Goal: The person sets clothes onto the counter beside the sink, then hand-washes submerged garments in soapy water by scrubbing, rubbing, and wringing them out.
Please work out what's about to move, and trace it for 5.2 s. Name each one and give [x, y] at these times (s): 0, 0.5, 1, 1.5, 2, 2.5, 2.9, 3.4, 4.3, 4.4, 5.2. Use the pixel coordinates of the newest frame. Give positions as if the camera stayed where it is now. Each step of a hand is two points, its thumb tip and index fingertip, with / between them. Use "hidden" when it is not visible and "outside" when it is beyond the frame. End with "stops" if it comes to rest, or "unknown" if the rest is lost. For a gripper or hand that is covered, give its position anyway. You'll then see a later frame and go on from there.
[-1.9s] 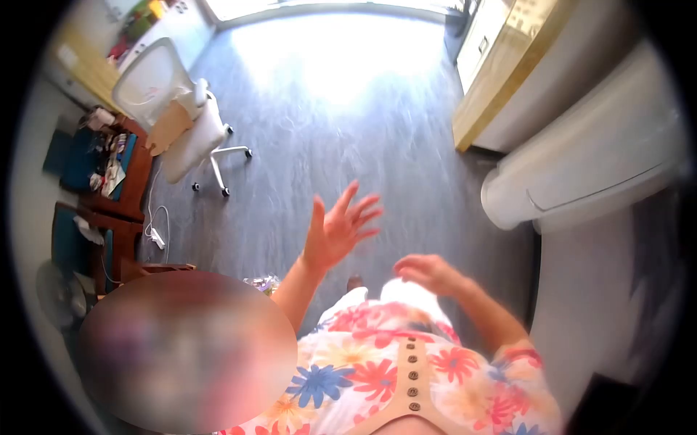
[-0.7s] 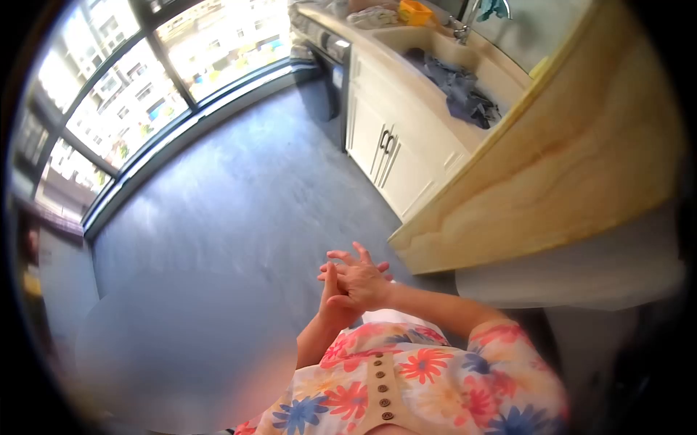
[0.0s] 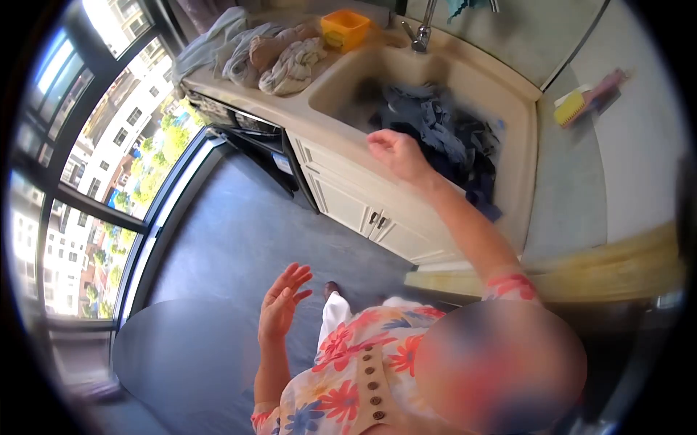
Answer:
gray-blue garment: [425, 114] [425, 114] [422, 125] [393, 113] [399, 113] [383, 123] [382, 122] [384, 121] [398, 139] [394, 139] [379, 126]
navy blue garment: [479, 190] [479, 190] [479, 190] [479, 190] [479, 190] [470, 178] [463, 206] [456, 62] hidden hidden hidden
dark gray trousers: [475, 139] [475, 139] [475, 139] [475, 139] [475, 139] [475, 139] [475, 139] [475, 139] [475, 139] [447, 120] [445, 120]
left hand: [288, 288]/[295, 264] [306, 144]/[310, 134] [392, 74]/[393, 79] [384, 83]/[391, 86] [399, 115]/[396, 106] [375, 109]/[365, 107] [376, 113]/[366, 108] [378, 115]/[368, 110] [399, 134]/[398, 135] [393, 129]/[391, 128] [386, 102]/[383, 89]
right hand: [372, 147]/[370, 140] [418, 124]/[433, 118] [457, 123]/[453, 125] [393, 80]/[399, 86] [442, 159]/[449, 154] [471, 160]/[481, 160] [462, 201]/[461, 204] [455, 64]/[447, 62] [399, 94]/[401, 93] [412, 109]/[417, 110] [471, 99]/[479, 95]

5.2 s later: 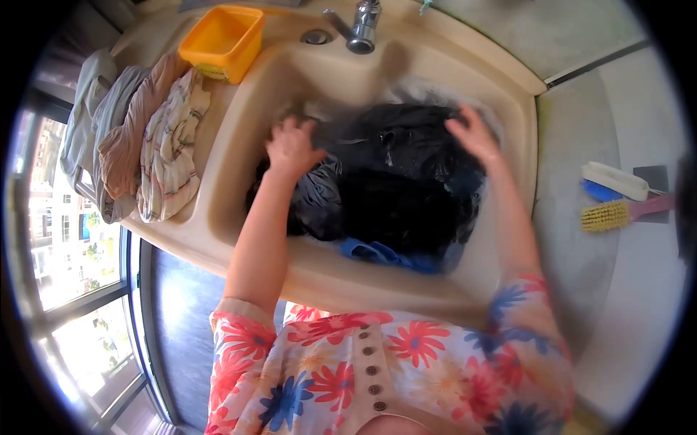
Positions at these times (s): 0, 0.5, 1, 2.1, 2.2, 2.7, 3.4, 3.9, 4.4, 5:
dark gray trousers: [408, 141] [381, 147] [384, 143] [377, 144] [377, 144] [377, 144] [377, 144] [377, 144] [377, 144] [408, 137]
white garment: [87, 114] [87, 114] [87, 114] [87, 114] [87, 114] [94, 92] [124, 43] [129, 38] stops
pile of wrung light-colored clothes: [144, 139] [144, 139] [144, 139] [144, 139] [144, 139] [144, 139] [144, 139] [120, 141] [107, 136] [103, 130]
left hand: [317, 156]/[309, 128] [295, 157]/[294, 142] [331, 151]/[332, 135] [116, 74]/[97, 69] [85, 104]/[68, 101] [88, 112]/[81, 103] [105, 76]/[99, 63] [84, 134]/[92, 111] [75, 133]/[76, 119] [202, 114]/[206, 90]
right hand: [449, 122]/[460, 106] [426, 146]/[422, 142] [421, 149]/[419, 141] [399, 178]/[403, 155] [398, 181]/[404, 157] [392, 188]/[403, 165] [183, 140]/[203, 122] [125, 143]/[138, 135] [100, 149]/[115, 145] [385, 163]/[397, 151]

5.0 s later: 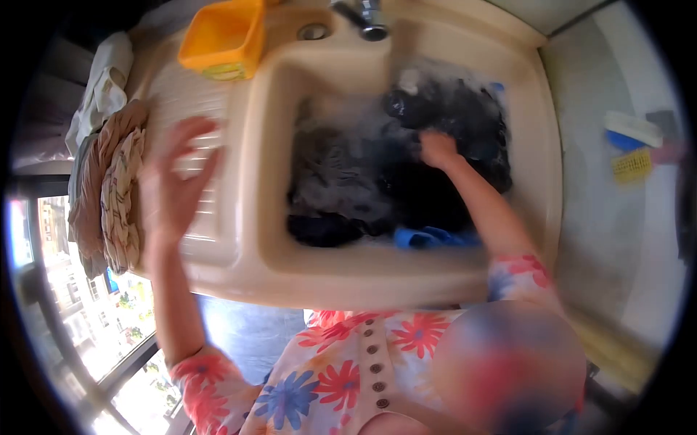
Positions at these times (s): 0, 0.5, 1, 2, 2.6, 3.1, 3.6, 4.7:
dark gray trousers: [430, 120] [420, 143] [419, 131] [518, 118] [519, 106] [474, 97] [439, 138] [421, 139]
left hand: [217, 150]/[214, 121] [390, 122]/[389, 132] [388, 123]/[391, 135] [389, 115]/[384, 109] [370, 113]/[378, 105] [315, 54]/[339, 23] [397, 111]/[392, 105] [385, 121]/[400, 122]
right hand: [413, 151]/[421, 136] [415, 135]/[417, 136] [423, 121]/[427, 115] [614, 63]/[606, 56] [621, 38]/[613, 28] [558, 54]/[563, 43] [449, 91]/[441, 70] [386, 120]/[386, 120]

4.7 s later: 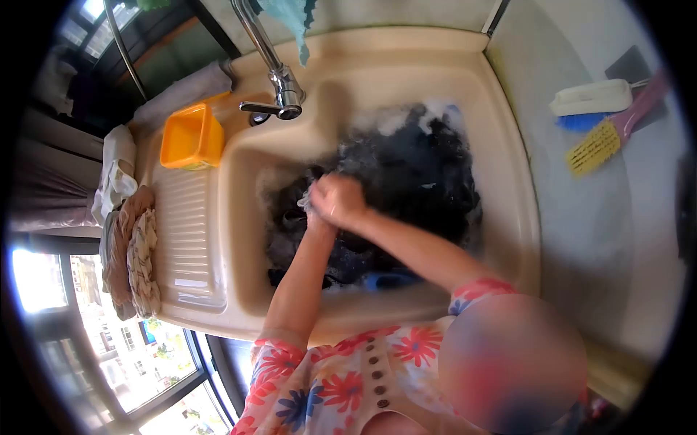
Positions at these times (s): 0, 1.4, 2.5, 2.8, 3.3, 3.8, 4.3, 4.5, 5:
left hand: [320, 179]/[331, 178] [340, 182]/[349, 181] [315, 198]/[323, 196] [316, 179]/[330, 177] [321, 173]/[336, 171] [317, 191]/[331, 181] [323, 179]/[321, 180] [319, 186]/[325, 186] [325, 181]/[336, 176]
right hand: [325, 177]/[328, 175] [356, 166]/[362, 167] [317, 199]/[321, 199] [391, 136]/[400, 145] [346, 191]/[357, 183] [318, 205]/[330, 201] [379, 157]/[392, 145] [388, 163]/[389, 156] [329, 167]/[339, 167]

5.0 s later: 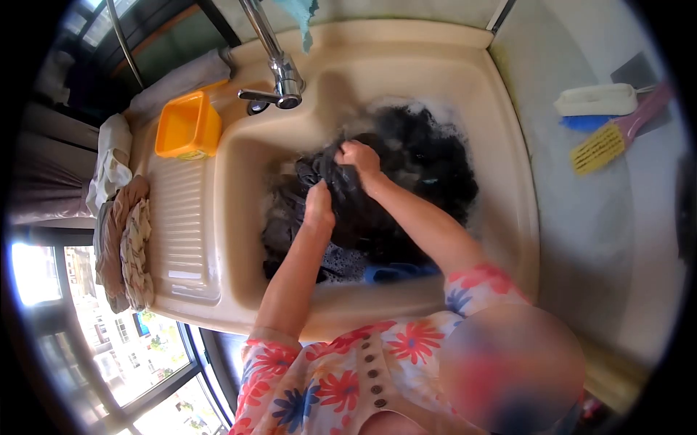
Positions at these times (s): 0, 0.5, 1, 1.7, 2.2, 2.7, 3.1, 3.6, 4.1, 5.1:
dark gray trousers: [346, 187] [356, 182] [344, 190] [353, 194] [351, 187] [344, 184] [358, 180] [353, 180] [375, 184] [374, 181]
left hand: [323, 173]/[334, 168] [297, 167]/[308, 167] [318, 168]/[331, 168] [321, 170]/[331, 170] [321, 178]/[325, 179] [318, 162]/[323, 163] [381, 222]/[368, 209] [361, 205]/[363, 188] [319, 188]/[312, 182] [304, 167]/[294, 162]
right hand: [328, 158]/[338, 159] [403, 131]/[416, 136] [343, 190]/[350, 182] [357, 158]/[367, 163] [386, 167]/[392, 163] [366, 152]/[378, 151] [367, 187]/[367, 177] [366, 204]/[367, 175] [436, 153]/[438, 141] [434, 172]/[433, 145]

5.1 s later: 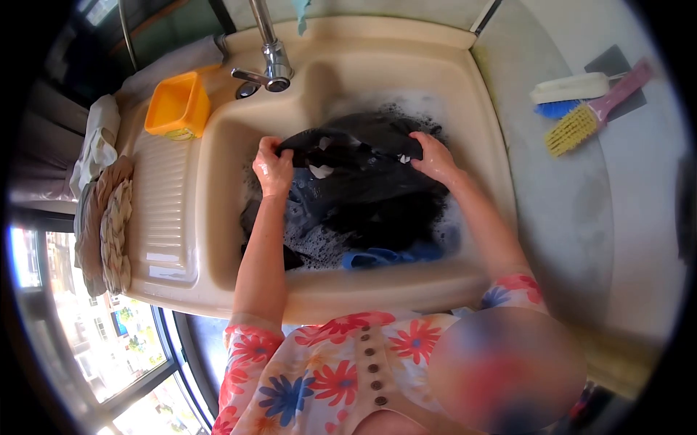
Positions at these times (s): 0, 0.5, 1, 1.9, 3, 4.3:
dark gray trousers: [354, 165] [354, 163] [357, 162] [377, 159] [377, 166] [374, 165]
left hand: [287, 149]/[278, 143] [283, 148]/[278, 138] [286, 148]/[282, 137] [303, 155]/[300, 146] [313, 161]/[311, 150] [314, 162]/[310, 150]
right hand: [413, 160]/[413, 135] [409, 156]/[416, 144] [411, 166]/[417, 160] [445, 169]/[442, 167] [441, 176]/[436, 168] unknown

